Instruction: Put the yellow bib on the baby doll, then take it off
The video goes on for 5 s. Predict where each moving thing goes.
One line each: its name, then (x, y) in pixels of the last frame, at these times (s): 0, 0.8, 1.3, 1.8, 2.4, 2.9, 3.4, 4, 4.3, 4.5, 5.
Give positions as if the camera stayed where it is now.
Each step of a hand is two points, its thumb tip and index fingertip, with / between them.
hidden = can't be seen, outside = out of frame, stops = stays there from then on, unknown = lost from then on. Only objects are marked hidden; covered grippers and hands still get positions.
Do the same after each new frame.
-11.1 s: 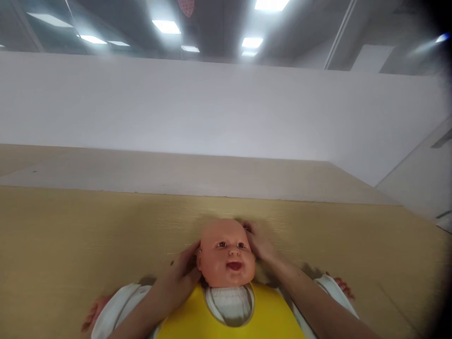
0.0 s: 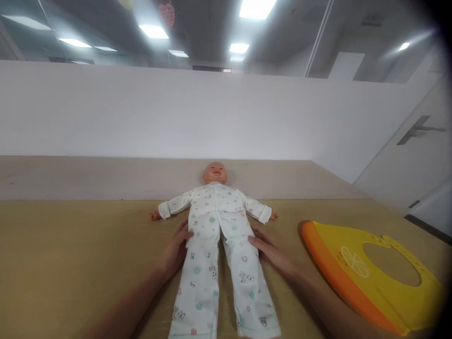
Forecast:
left hand: (195, 232)/(196, 217) (200, 239)/(198, 231) (196, 240)/(196, 225) unknown
right hand: (250, 237)/(245, 229) (247, 235)/(246, 218) (240, 245)/(236, 245) (254, 233)/(253, 238) (264, 218)/(260, 213) (266, 212)/(261, 210) (262, 214)/(257, 214) (259, 217)/(254, 214) (253, 219)/(248, 221) (254, 237)/(249, 242) outside

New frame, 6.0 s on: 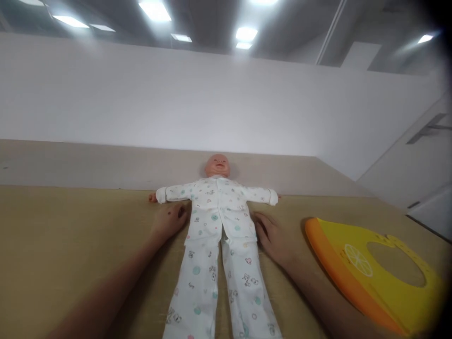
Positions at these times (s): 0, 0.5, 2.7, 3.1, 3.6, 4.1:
left hand: (183, 210)/(183, 213) (186, 204)/(185, 204) (161, 193)/(160, 197) stops
right hand: (258, 222)/(253, 214) (248, 209)/(244, 204) (276, 197)/(276, 202) (280, 197)/(276, 204) (279, 197)/(275, 201) (277, 195)/(275, 200)

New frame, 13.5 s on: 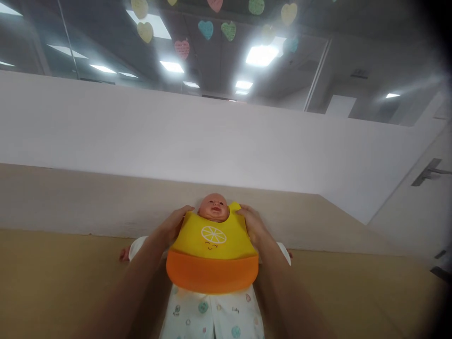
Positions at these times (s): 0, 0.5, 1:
left hand: (197, 211)/(196, 218) (198, 209)/(202, 219) (196, 206)/(204, 212)
right hand: (237, 213)/(236, 204) (228, 211)/(229, 215) unknown

